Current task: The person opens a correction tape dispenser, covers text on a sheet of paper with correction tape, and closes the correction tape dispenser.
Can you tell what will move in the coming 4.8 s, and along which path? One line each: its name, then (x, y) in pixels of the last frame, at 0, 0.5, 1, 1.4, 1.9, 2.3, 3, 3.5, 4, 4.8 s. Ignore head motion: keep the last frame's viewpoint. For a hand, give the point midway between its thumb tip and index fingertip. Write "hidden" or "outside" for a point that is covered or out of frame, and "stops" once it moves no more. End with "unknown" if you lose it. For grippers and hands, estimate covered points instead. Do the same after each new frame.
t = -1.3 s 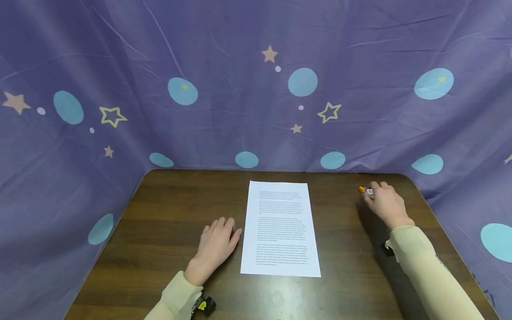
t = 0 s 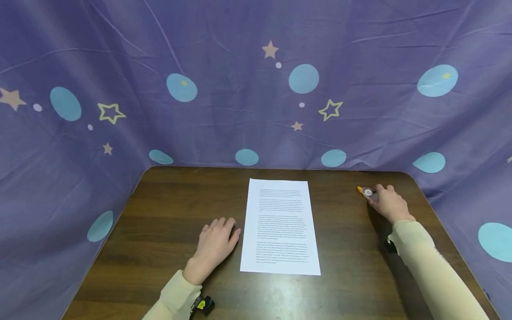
orange and clear correction tape dispenser: (370, 193) (361, 195) (345, 197) (331, 202) (320, 205) (311, 208) (306, 205) (300, 210) stops
left hand: (230, 228) (232, 228) (232, 227) (232, 226) (233, 227) (234, 228) (235, 227) (247, 227) (271, 212) (274, 212)
right hand: (367, 195) (358, 196) (344, 200) (329, 203) (316, 210) (307, 212) (305, 205) (299, 211) stops

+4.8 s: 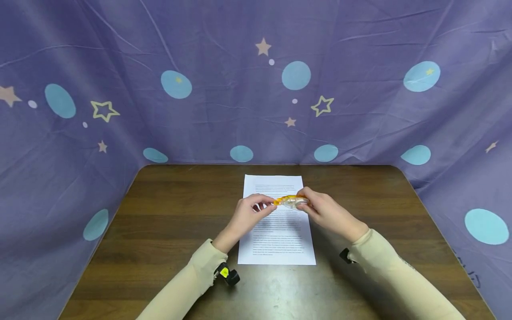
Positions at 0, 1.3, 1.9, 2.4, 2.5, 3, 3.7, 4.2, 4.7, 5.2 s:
orange and clear correction tape dispenser: (292, 202) (289, 189) (273, 180) (262, 181) (262, 181) (260, 180) (263, 181) (268, 181) (278, 181) (287, 181)
left hand: (270, 206) (260, 205) (249, 200) stops
right hand: (291, 204) (281, 192) (264, 183) (256, 184) (256, 184) (255, 183) (257, 184) (263, 184) (273, 185) (281, 184)

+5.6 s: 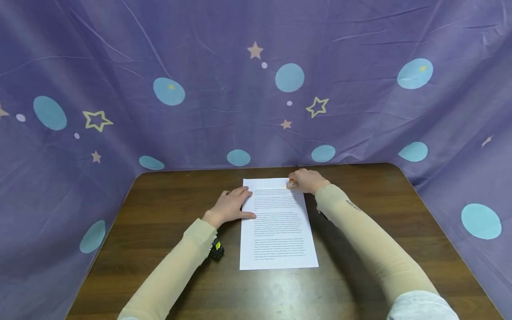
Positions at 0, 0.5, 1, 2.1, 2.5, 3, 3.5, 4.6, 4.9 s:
orange and clear correction tape dispenser: (291, 183) (297, 183) (299, 183) (271, 186) (264, 185) (261, 186) (259, 186) (267, 187) (273, 186)
right hand: (285, 188) (292, 187) (294, 186) (264, 191) (258, 189) (255, 190) (253, 189) (261, 190) (266, 190)

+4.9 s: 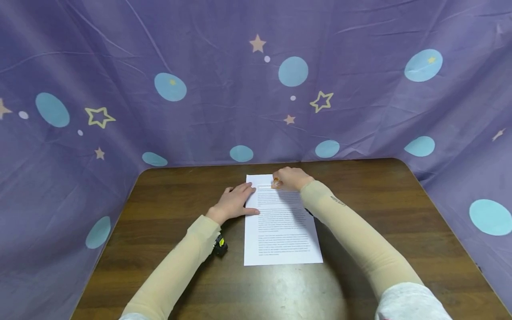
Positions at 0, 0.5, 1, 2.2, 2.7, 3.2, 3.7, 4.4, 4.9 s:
orange and clear correction tape dispenser: (276, 182) (282, 182) (290, 182) (304, 182) (303, 182) (281, 184) (268, 185) (266, 185) (274, 184)
right hand: (269, 187) (278, 186) (285, 185) (299, 185) (298, 186) (275, 188) (261, 189) (263, 189) (269, 189)

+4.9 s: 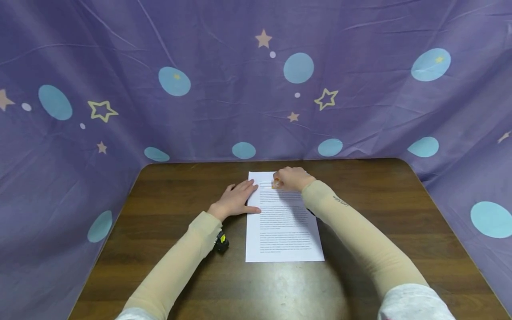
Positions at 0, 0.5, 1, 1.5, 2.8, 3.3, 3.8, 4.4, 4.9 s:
orange and clear correction tape dispenser: (276, 182) (286, 182) (295, 182) (299, 182) (302, 183) (296, 181) (280, 183) stops
right hand: (271, 187) (282, 187) (291, 186) (296, 186) (297, 188) (289, 184) (274, 189) stops

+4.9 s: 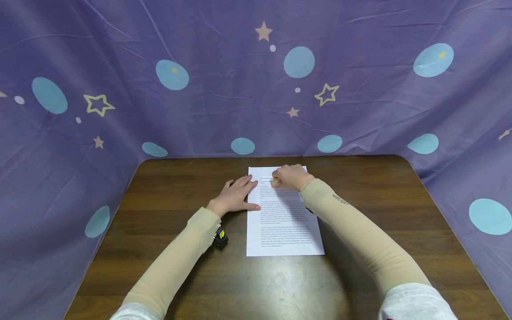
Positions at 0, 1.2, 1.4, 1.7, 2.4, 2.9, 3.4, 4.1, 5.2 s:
orange and clear correction tape dispenser: (275, 181) (300, 181) (304, 181) (306, 181) (307, 182) (289, 183) (272, 184) (267, 184) (279, 185)
right hand: (272, 185) (297, 185) (300, 186) (303, 185) (303, 186) (285, 188) (268, 188) (263, 188) (275, 188)

